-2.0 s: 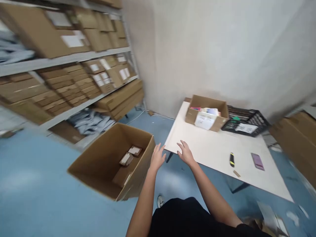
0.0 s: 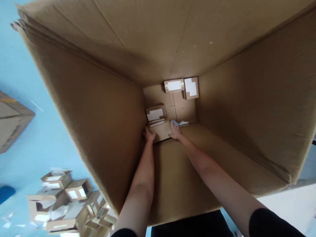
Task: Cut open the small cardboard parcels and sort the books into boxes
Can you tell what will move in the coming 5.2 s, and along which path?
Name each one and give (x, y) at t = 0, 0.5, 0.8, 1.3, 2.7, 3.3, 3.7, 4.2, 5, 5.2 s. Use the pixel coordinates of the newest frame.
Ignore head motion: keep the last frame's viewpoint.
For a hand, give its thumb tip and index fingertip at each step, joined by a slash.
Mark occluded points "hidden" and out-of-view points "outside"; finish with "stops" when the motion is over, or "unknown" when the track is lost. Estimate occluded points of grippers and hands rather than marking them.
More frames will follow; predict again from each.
small cardboard parcel with white label: (160, 130) (168, 136) (173, 149) hidden outside outside outside outside outside outside
left hand: (156, 134)/(146, 127) (160, 135)/(155, 130) (157, 139)/(153, 131) (240, 233)/(253, 206) outside outside outside outside outside outside
right hand: (169, 135)/(170, 122) (176, 134)/(176, 122) (186, 138)/(184, 125) outside outside outside outside outside outside outside

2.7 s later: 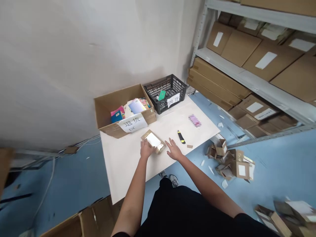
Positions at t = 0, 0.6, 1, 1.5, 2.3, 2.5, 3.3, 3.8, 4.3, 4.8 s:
small cardboard parcel with white label: (153, 142) (154, 141) (154, 141) (158, 141) (158, 141) (157, 141) (159, 140) (160, 143) (160, 140) (164, 137)
black and yellow utility knife: (181, 137) (180, 136) (179, 134) (172, 129) (155, 135) (156, 136) (175, 146) (171, 133) (170, 128) (181, 133)
left hand: (154, 147)/(146, 139) (154, 149)/(147, 137) (153, 149)/(148, 137) (157, 150)/(151, 138) (159, 150)/(153, 137) (159, 150)/(153, 137) (159, 149)/(154, 137) (163, 150)/(155, 143) (164, 145)/(155, 142) (169, 140)/(164, 134)
right hand: (168, 152)/(165, 141) (183, 146)/(182, 139) (180, 141)/(182, 134) (172, 134)/(171, 127) (159, 139)/(154, 134) (160, 141)/(155, 136) (179, 150)/(175, 144) (167, 141)/(173, 133) (168, 131)/(171, 127) (178, 133)/(180, 135)

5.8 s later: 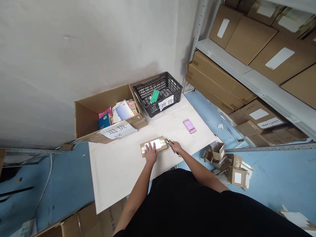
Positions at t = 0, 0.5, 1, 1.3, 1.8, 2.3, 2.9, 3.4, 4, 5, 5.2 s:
small cardboard parcel with white label: (154, 146) (154, 146) (154, 146) (155, 145) (161, 145) (159, 144) (158, 144) (158, 144) (154, 145) (149, 151) (149, 150)
black and yellow utility knife: (171, 144) (171, 143) (173, 145) (167, 139) (173, 136) (170, 130) (173, 138) (174, 139) (179, 144) (171, 148) (171, 148)
right hand: (168, 142)/(171, 146) (167, 143)/(171, 146) (170, 144)/(173, 147) (160, 143)/(166, 141) (168, 140)/(174, 138) (167, 132)/(170, 132) (170, 137)/(174, 142) (170, 138)/(175, 144) (176, 142)/(179, 147) unknown

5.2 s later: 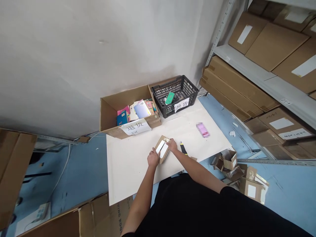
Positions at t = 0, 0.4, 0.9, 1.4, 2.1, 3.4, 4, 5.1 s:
small cardboard parcel with white label: (162, 149) (163, 151) (161, 153) (161, 153) (163, 154) (163, 153) (147, 151) (118, 166)
yellow book with blue spine: hidden (161, 154) (161, 154) (161, 154) (161, 154) (163, 148) (151, 146) (163, 150)
clear plastic wrapping: hidden hidden hidden hidden hidden hidden (154, 149) (169, 148)
left hand: (158, 151)/(153, 148) (154, 156)/(155, 160) (149, 159)/(146, 153) (157, 161)/(159, 158) (163, 171)/(162, 167) (163, 168)/(163, 169) (149, 166)/(150, 167) (140, 171)/(143, 165)
right hand: (166, 143)/(168, 139) (163, 149)/(170, 140) (169, 152)/(171, 143) (167, 152)/(164, 145) (167, 146)/(164, 136) (161, 154)/(161, 146) (156, 155)/(149, 144) (168, 161)/(166, 154)

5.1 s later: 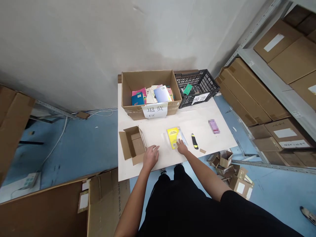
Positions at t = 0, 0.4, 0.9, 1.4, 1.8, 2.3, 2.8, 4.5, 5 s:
yellow book with blue spine: (174, 138) (175, 138) (174, 138) (178, 132) (185, 119) (188, 117) (184, 111) (161, 101) (152, 93)
clear plastic wrapping: (180, 137) (187, 135) (191, 137) stops
left hand: (156, 152)/(159, 147) (173, 148)/(172, 146) unknown
right hand: (178, 148)/(176, 142) (187, 142)/(185, 133) (183, 151)/(179, 142) (186, 136)/(185, 130) (203, 123)/(196, 117) (207, 122)/(201, 112) (201, 119)/(196, 110) (170, 106)/(172, 100) (177, 108)/(178, 101)

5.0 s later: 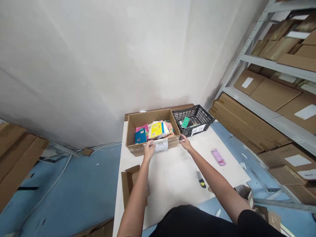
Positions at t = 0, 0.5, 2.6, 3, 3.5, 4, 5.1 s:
small cardboard parcel with white label: (132, 184) (132, 184) (144, 183) (166, 172) (268, 191) (304, 221) hidden
clear plastic wrapping: (190, 178) (186, 172) (144, 188) (167, 178) (268, 197) hidden hidden
right hand: (178, 142)/(179, 134) (198, 183)/(194, 178) (143, 201)/(142, 193) (178, 194)/(173, 185) (275, 223)/(269, 219) (307, 232)/(307, 219) outside

